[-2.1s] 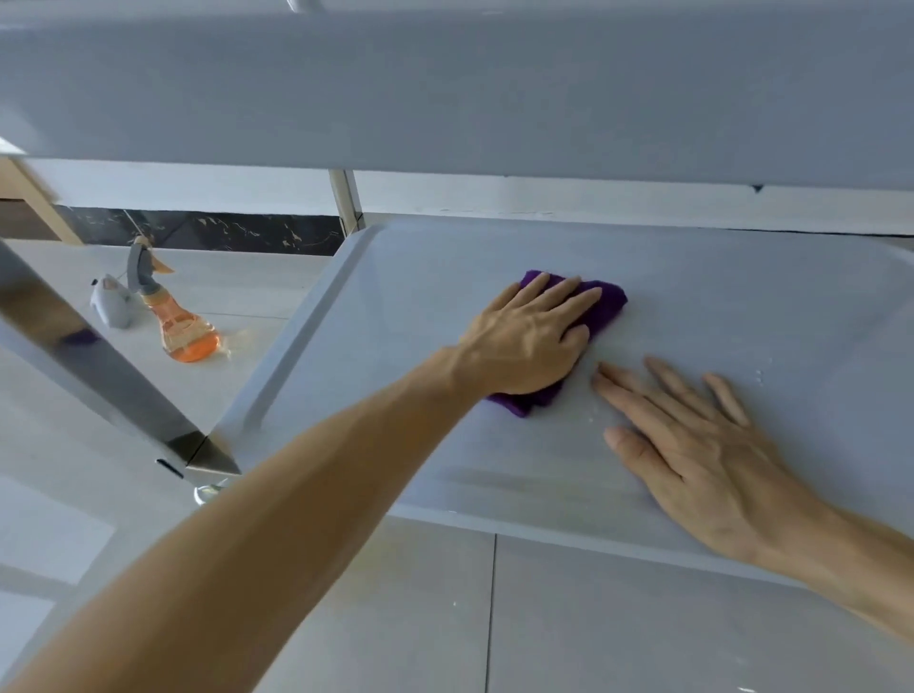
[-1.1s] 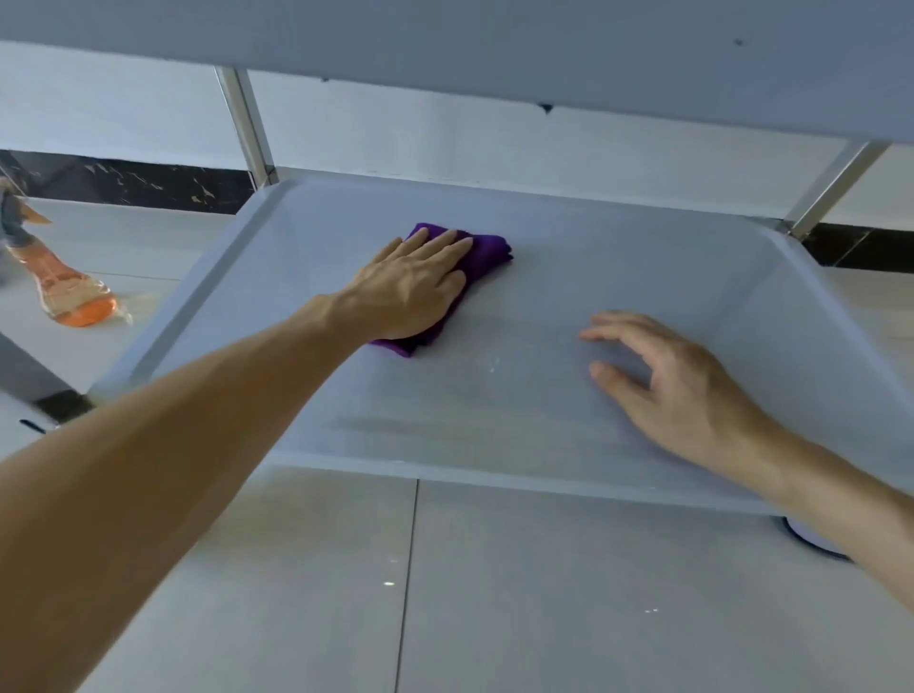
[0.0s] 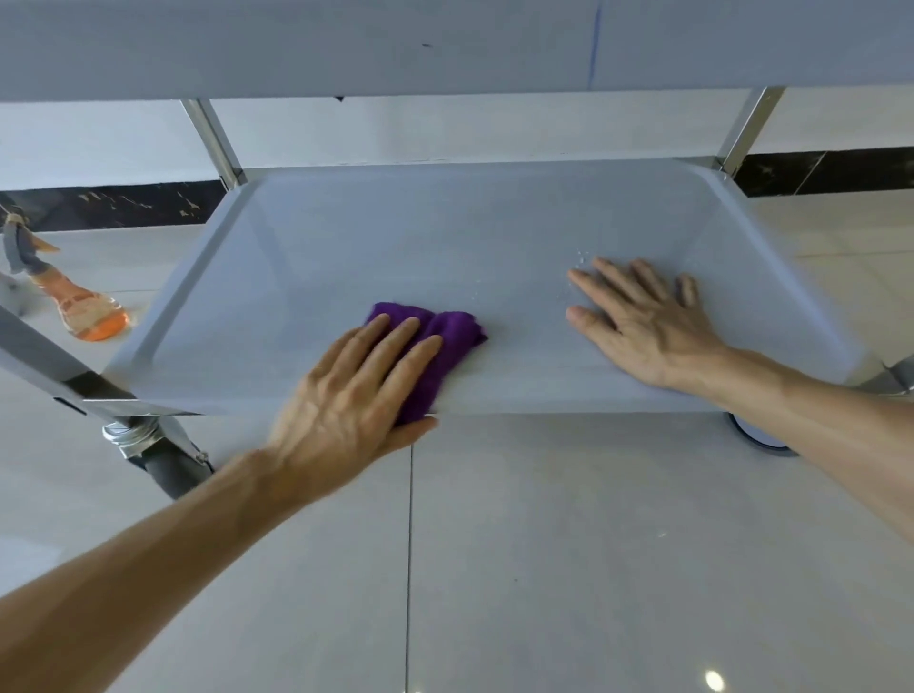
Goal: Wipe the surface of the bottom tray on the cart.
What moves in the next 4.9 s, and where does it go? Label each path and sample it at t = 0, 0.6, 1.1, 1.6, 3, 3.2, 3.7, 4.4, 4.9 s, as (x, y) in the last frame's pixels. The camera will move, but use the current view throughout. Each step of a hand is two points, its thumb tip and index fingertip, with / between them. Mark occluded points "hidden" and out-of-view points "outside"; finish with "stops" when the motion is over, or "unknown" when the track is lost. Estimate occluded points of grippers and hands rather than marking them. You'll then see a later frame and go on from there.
purple cloth: (421, 350) (377, 325) (528, 279) (417, 219) (555, 370) (542, 375) (638, 353) (646, 347) (745, 347)
left hand: (431, 415)/(417, 342) (406, 322)/(384, 274) (552, 272)/(540, 230) (443, 208)/(420, 181) (536, 317)/(540, 278) (441, 309)/(444, 281) (444, 325)/(436, 308) (458, 329)/(448, 300) (557, 306)/(549, 272)
right hand: (576, 309)/(575, 271) (578, 314)/(571, 273) (589, 312)/(579, 271) (591, 315)/(578, 270) (637, 272)/(627, 248) (534, 283)/(543, 253) (608, 442)/(599, 328) (623, 419)/(605, 338) (710, 420)/(703, 335)

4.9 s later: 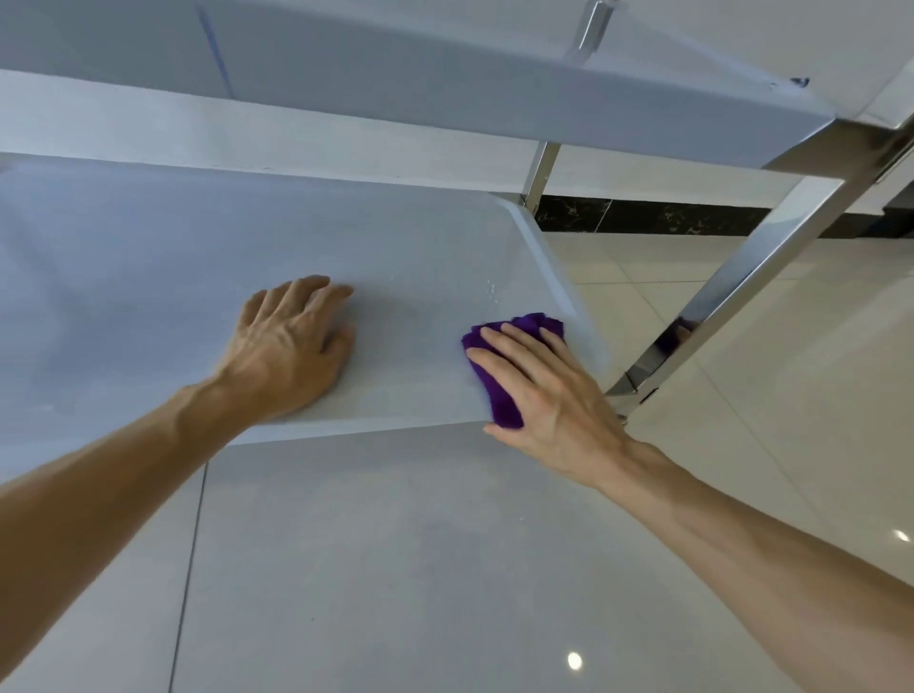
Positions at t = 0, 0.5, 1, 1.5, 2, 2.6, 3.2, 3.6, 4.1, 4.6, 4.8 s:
purple cloth: (511, 360) (568, 364) (446, 334) (452, 287) (478, 287) (424, 252) (264, 237) (500, 229) (547, 292) (650, 414) (741, 463)
left hand: (346, 322)/(344, 288) (350, 332)/(347, 311) (302, 309)/(298, 285) (307, 320)/(301, 296) (306, 322)/(306, 296) (289, 324)/(289, 298) (286, 326)/(286, 300) (286, 315)/(294, 289) (287, 301)/(304, 279) (286, 296)/(288, 289) (355, 303)/(359, 291)
right hand: (491, 428)/(481, 349) (538, 335)/(526, 313) (408, 356)/(409, 312) (398, 270)/(416, 275) (459, 277)/(447, 262) (405, 242)/(397, 227) (251, 249)/(230, 228) (482, 214)/(490, 204) (525, 298)/(535, 279) (652, 374)/(630, 367) (759, 423)/(725, 408)

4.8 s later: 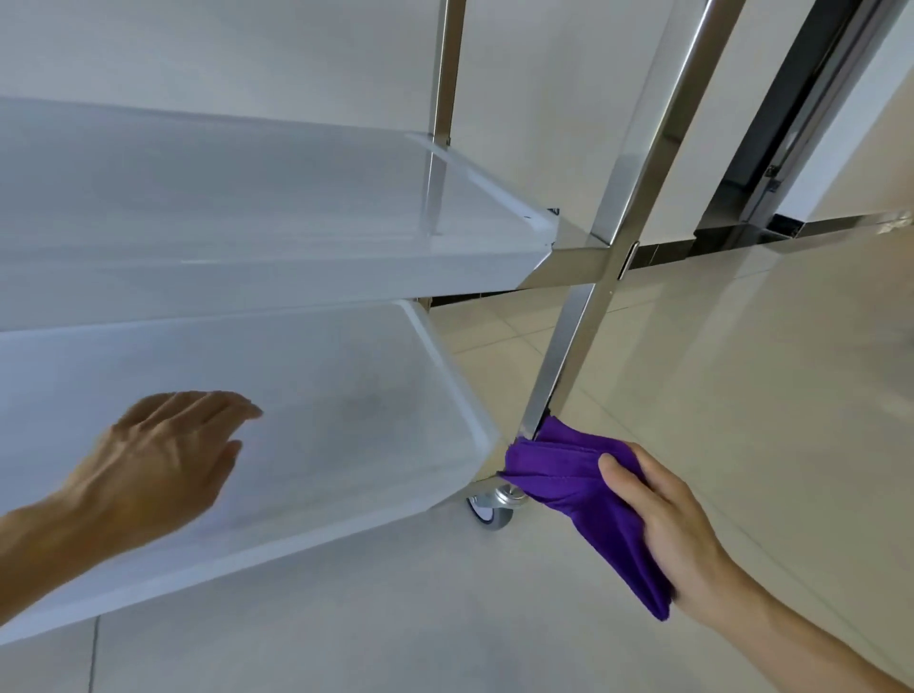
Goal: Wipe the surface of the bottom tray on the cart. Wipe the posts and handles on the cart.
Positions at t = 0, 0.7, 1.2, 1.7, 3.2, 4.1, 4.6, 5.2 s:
purple cloth: (594, 497) (606, 228) (563, 318) (542, 440) hidden hidden hidden hidden
left hand: (235, 441)/(241, 424) (557, 239)/(552, 212) (525, 256)/(526, 231) (544, 235)/(524, 230) unknown
right hand: (601, 458)/(576, 451) (645, 160)/(648, 132) (552, 278)/(594, 245) (525, 421)/(535, 381) unknown

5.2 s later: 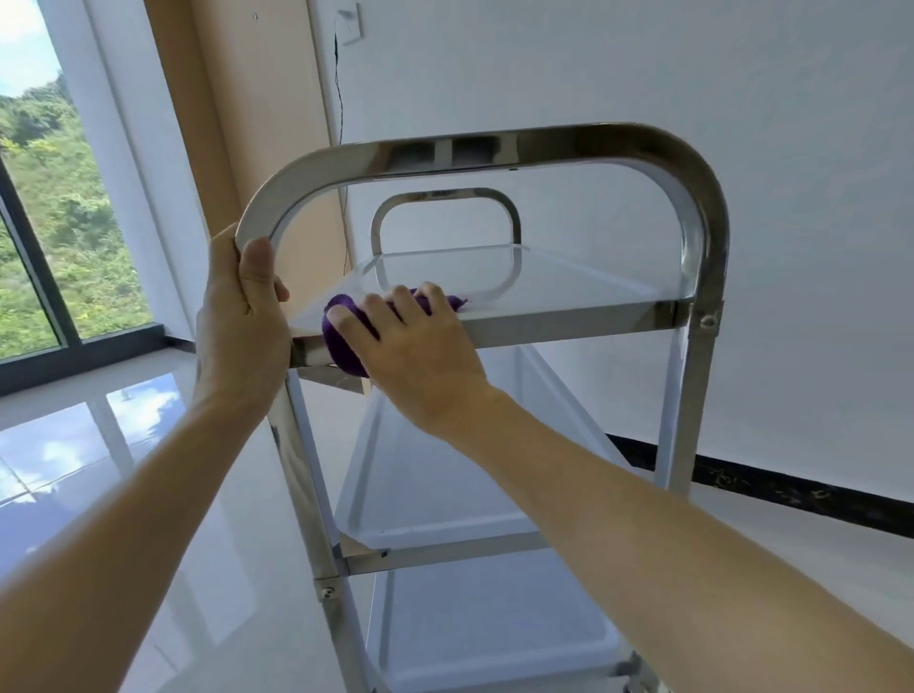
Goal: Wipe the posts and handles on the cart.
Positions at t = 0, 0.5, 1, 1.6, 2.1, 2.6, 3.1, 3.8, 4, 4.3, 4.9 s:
purple cloth: (364, 332) (580, 321) (356, 92) (500, 164) (674, 260) (677, 317) (658, 420) (647, 514) (659, 531) (630, 562) (626, 579)
left hand: (254, 238)/(271, 233) (267, 239)/(278, 232) (263, 240)/(278, 232) (266, 241)/(283, 233) (274, 229)/(265, 206) (541, 359)/(547, 286) (516, 372)/(542, 295) (521, 432)/(550, 408) (514, 529)/(531, 482) (499, 570)/(515, 504) (486, 575)/(500, 526)
right hand: (386, 350)/(354, 301) (562, 336)/(557, 277) (323, 69)/outside (479, 183)/(484, 115) (660, 233)/(699, 200) (639, 312)/(724, 262) (637, 387)/(679, 363) (620, 501)/(664, 466) (639, 509)/(677, 488) (614, 562)/(651, 507) (614, 568)/(647, 538)

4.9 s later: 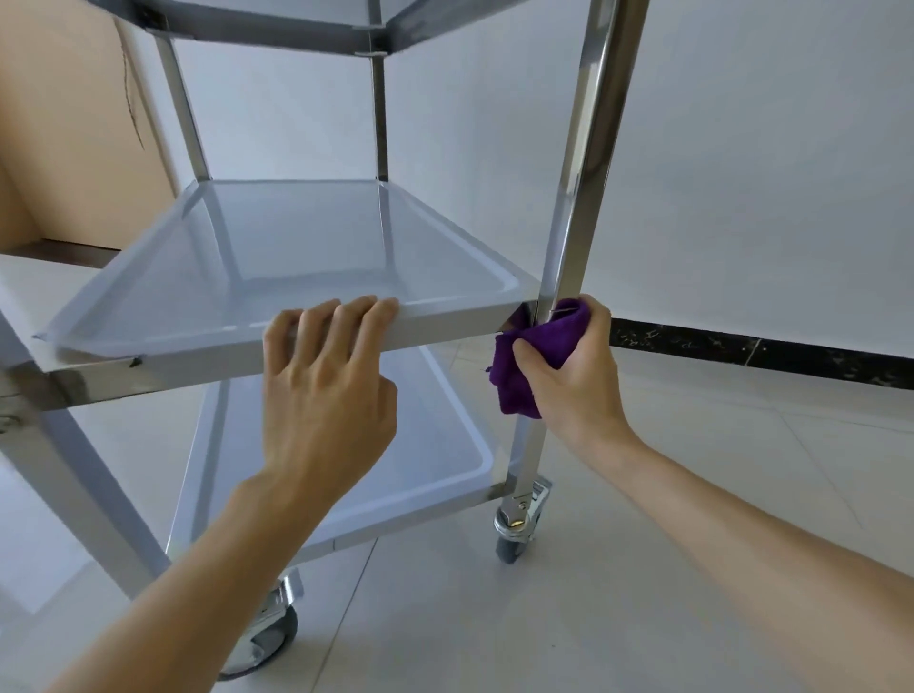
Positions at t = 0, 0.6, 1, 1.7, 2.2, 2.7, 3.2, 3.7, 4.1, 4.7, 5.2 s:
purple cloth: (531, 354) (525, 494) (527, 515) (570, 677) (454, 568) (238, 615) (318, 582) (386, 582) (288, 515) (505, 420) (495, 388)
three-tier steel cart: (300, 257) (284, 286) (284, 286) (284, 286) (284, 286) (284, 286) (284, 286) (273, 283) (246, 273) (224, 268) (163, 297)
left hand: (361, 371)/(377, 304) (350, 436)/(359, 348) (341, 462)/(354, 364) (231, 607)/(282, 516) outside (2, 613)/outside (10, 612)/outside outside outside (552, 68)/(481, 67) (329, 64)/(293, 101)
right hand: (519, 343)/(555, 304) (511, 482)/(543, 440) (513, 493)/(545, 446) (540, 665)/(541, 577) (474, 613)/(424, 530) (239, 668)/(194, 591) (339, 634)/(295, 560) (436, 643)/(366, 562) (348, 556)/(231, 497) (530, 481)/(448, 385) (505, 431)/(460, 333)

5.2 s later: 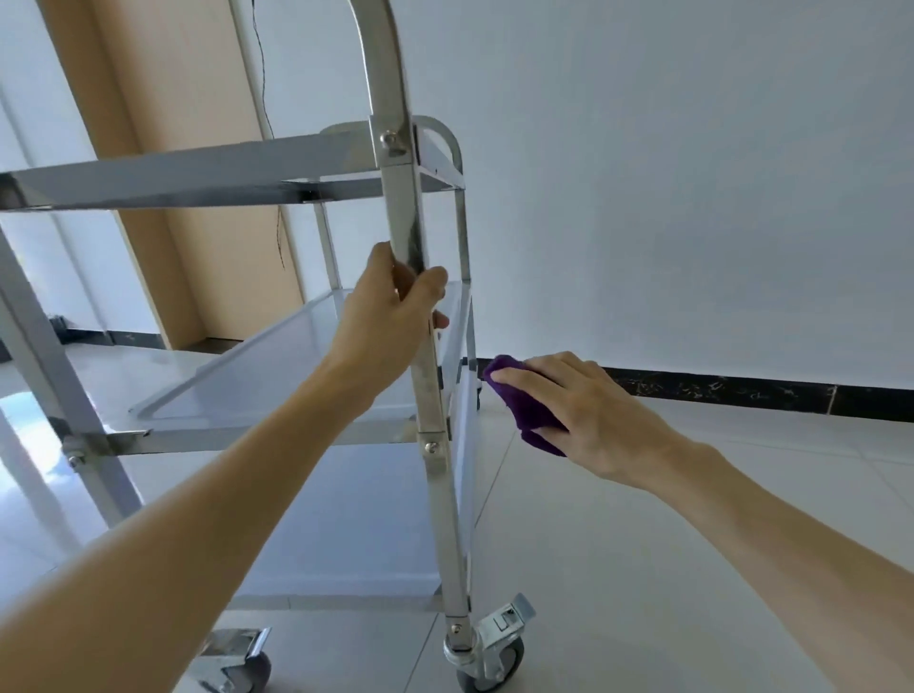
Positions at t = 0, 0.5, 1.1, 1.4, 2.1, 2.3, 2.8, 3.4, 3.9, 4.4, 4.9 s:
purple cloth: (526, 403) (321, 396) (290, 407) (292, 413) (319, 425) (336, 425) (259, 284) (172, 164) (310, 167) (246, 165) (474, 175)
three-tier steel cart: (336, 364) (262, 378) (248, 377) (279, 372) (368, 370) (400, 366) (439, 341) stops
left hand: (437, 265)/(423, 277) (118, 300)/(111, 323) outside outside outside (43, 305)/(46, 333) (41, 207)/(50, 213) (3, 37)/outside (10, 55)/outside (2, 53)/outside (187, 78)/(196, 44)
right hand: (535, 431)/(502, 371) (357, 417)/(289, 375) (292, 425)/(282, 403) (303, 435)/(293, 411) (336, 450)/(318, 424) (357, 447)/(332, 419) (226, 332)/(213, 240) (163, 209)/(164, 139) (296, 150)/(297, 135) (241, 177)/(230, 143) (468, 163)/(456, 138)

